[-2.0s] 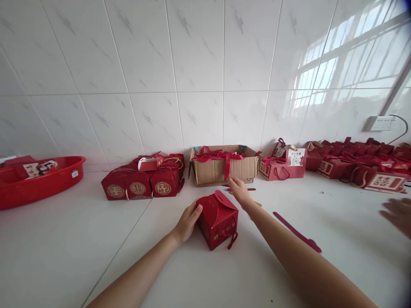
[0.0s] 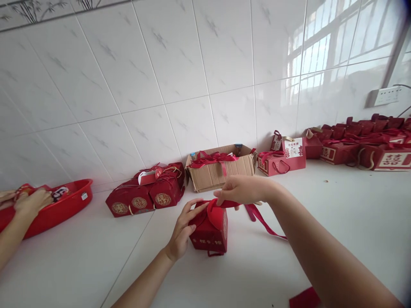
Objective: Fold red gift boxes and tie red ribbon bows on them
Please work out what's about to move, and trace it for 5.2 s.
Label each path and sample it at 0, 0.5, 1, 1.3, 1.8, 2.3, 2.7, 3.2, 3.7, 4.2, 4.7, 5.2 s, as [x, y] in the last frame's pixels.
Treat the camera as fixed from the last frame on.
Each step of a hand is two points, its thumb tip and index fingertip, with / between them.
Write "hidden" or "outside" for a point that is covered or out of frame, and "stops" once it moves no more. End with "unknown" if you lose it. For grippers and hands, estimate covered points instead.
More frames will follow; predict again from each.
dark red gift box with gold lettering: [209, 228] [209, 229] [208, 231] [207, 235] [209, 238] [205, 236] [206, 236] [207, 236] [208, 231] [210, 236] stops
red satin ribbon: [256, 214] [245, 220] [241, 223] [242, 226] [234, 229] [228, 231] [230, 233] [222, 231] [220, 236] [234, 235] [239, 236] [239, 236]
left hand: [195, 225]/[208, 205] [195, 227]/[208, 206] [194, 217]/[207, 210] [200, 214]/[206, 216] [202, 210]/[203, 216] [183, 207]/[187, 205] [189, 209]/[190, 206] [197, 230]/[202, 208] [190, 206]/[193, 205] [189, 208]/[192, 205] [188, 206]/[193, 206] [190, 205]/[193, 208]
right hand: [214, 197]/[223, 212] [212, 207]/[229, 219] [223, 209]/[213, 214] [218, 216]/[215, 214] [215, 216]/[216, 214] [197, 203]/[201, 208] [200, 203]/[200, 206] [206, 167]/[210, 174] [238, 138]/[236, 141] [206, 206]/[212, 209] [205, 211]/[210, 213] [205, 206]/[216, 210]

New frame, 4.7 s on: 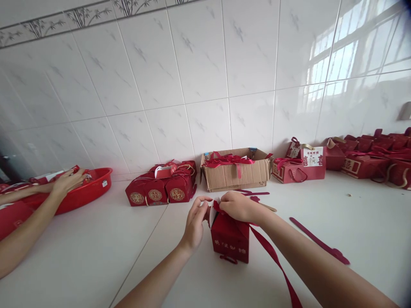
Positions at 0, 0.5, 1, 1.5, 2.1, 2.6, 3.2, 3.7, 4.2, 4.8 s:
dark red gift box with gold lettering: [231, 234] [230, 234] [232, 235] [232, 234] [232, 236] [232, 232] [224, 233] [224, 233] [222, 232] [218, 233]
red satin ribbon: [258, 236] [258, 237] [257, 238] [258, 238] [260, 239] [253, 228] [250, 225] [239, 207] [239, 177] [233, 168]
left hand: [208, 202]/[212, 202] [210, 201]/[211, 204] [210, 202]/[213, 205] [210, 202]/[213, 205] [214, 203]/[213, 213] [190, 198]/[189, 200] [208, 210]/[203, 218] [189, 215]/[179, 228] [192, 152]/[201, 163] [205, 173]/[209, 166]
right hand: [223, 208]/[230, 210] [223, 204]/[235, 208] [224, 200]/[238, 206] [232, 200]/[242, 200] [224, 206]/[227, 214] [246, 222]/[258, 217] [250, 220]/[242, 215] [251, 199]/[261, 207] [247, 161]/[240, 177] [236, 163]/[231, 154]

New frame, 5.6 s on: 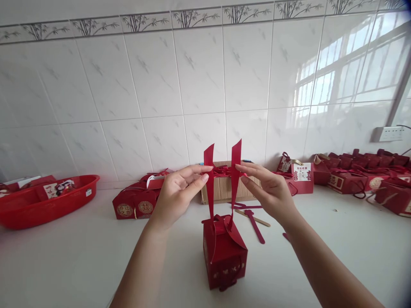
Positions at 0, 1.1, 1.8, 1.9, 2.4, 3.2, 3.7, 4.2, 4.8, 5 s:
dark red gift box with gold lettering: [225, 253] [228, 261] stops
red satin ribbon: [235, 180] [243, 181] [248, 189] [226, 172] [232, 181] [227, 204] [229, 194] [227, 239] stops
left hand: [209, 176]/[214, 170] [208, 177]/[214, 171] [218, 178]/[218, 173] [223, 180]/[217, 168] [233, 186]/[220, 172] [222, 194]/[226, 186] [216, 193]/[212, 178] [171, 241]/[178, 238] [217, 244]/[209, 233] [218, 237]/[206, 241]
right hand: [245, 180]/[236, 167] [251, 174]/[245, 166] [247, 176]/[244, 161] [243, 177]/[238, 169] [233, 188]/[231, 195] [238, 204]/[225, 209] [247, 198]/[236, 197] [300, 235]/[289, 228] [238, 232]/[248, 240] [241, 237]/[252, 237]

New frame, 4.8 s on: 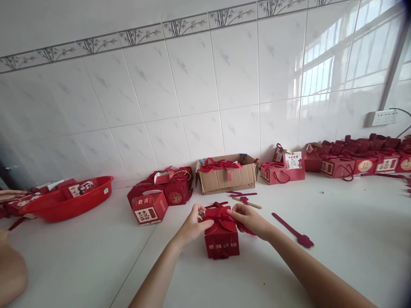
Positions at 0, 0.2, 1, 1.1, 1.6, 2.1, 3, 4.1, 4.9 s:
dark red gift box with gold lettering: [221, 234] [221, 234] [230, 241] [233, 244] [236, 247] [231, 242] [225, 245] [231, 248] [231, 251]
red satin ribbon: [219, 217] [221, 216] [232, 212] [236, 217] [241, 215] [236, 224] [227, 222] [226, 223] [226, 229]
left hand: [212, 220]/[205, 213] [211, 214]/[203, 218] [217, 211]/[220, 207] [223, 216]/[229, 211] [230, 220]/[235, 225] [209, 222]/[208, 230] [218, 219]/[221, 228] [224, 227]/[222, 228] [217, 223]/[212, 232]
right hand: [227, 209]/[236, 216] [228, 212]/[239, 213] [232, 210]/[236, 219] [230, 218]/[233, 223] [235, 228]/[238, 228] [247, 229]/[253, 228] [217, 263]/[211, 235] [228, 279]/[222, 264] [235, 233]/[237, 233]

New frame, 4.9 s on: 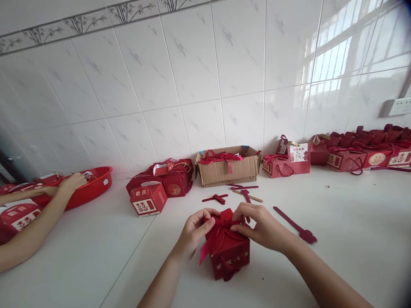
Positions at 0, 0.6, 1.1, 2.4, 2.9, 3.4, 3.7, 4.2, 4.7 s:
dark red gift box with gold lettering: [228, 249] [226, 248] [227, 249] [229, 217] [335, 172] stops
red satin ribbon: [221, 227] [221, 225] [222, 223] [227, 199] [338, 158] stops
red gift box with white double-happiness panel: [148, 198] [148, 198] [148, 198] [148, 198] [148, 198] [148, 198] [148, 198] [147, 196] [202, 198]
left hand: [215, 217]/[209, 226] [219, 221]/[204, 226] [221, 223]/[202, 227] [190, 234]/[188, 230] [202, 252]/[204, 237] [202, 251]/[204, 236] [204, 254]/[205, 238] [161, 194]/[127, 195] [202, 204]/[180, 184]
right hand: [233, 227]/[235, 227] [229, 229]/[237, 230] [230, 221]/[239, 231] [242, 224]/[239, 192] [236, 222]/[236, 206] unknown

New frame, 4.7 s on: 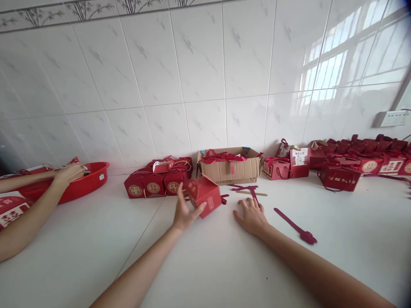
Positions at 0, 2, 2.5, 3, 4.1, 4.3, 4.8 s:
red gift box with white double-happiness panel: [204, 196] [218, 198] [218, 198] [218, 198] [220, 197] [220, 199] [219, 200]
red satin ribbon: hidden hidden hidden hidden [317, 197] [256, 195] [243, 208]
left hand: [204, 202]/[182, 182] [201, 196]/[198, 194] [201, 196]/[198, 194] [202, 196]/[198, 194] [214, 203]/[213, 186] [215, 203]/[212, 184] [216, 202]/[218, 205]

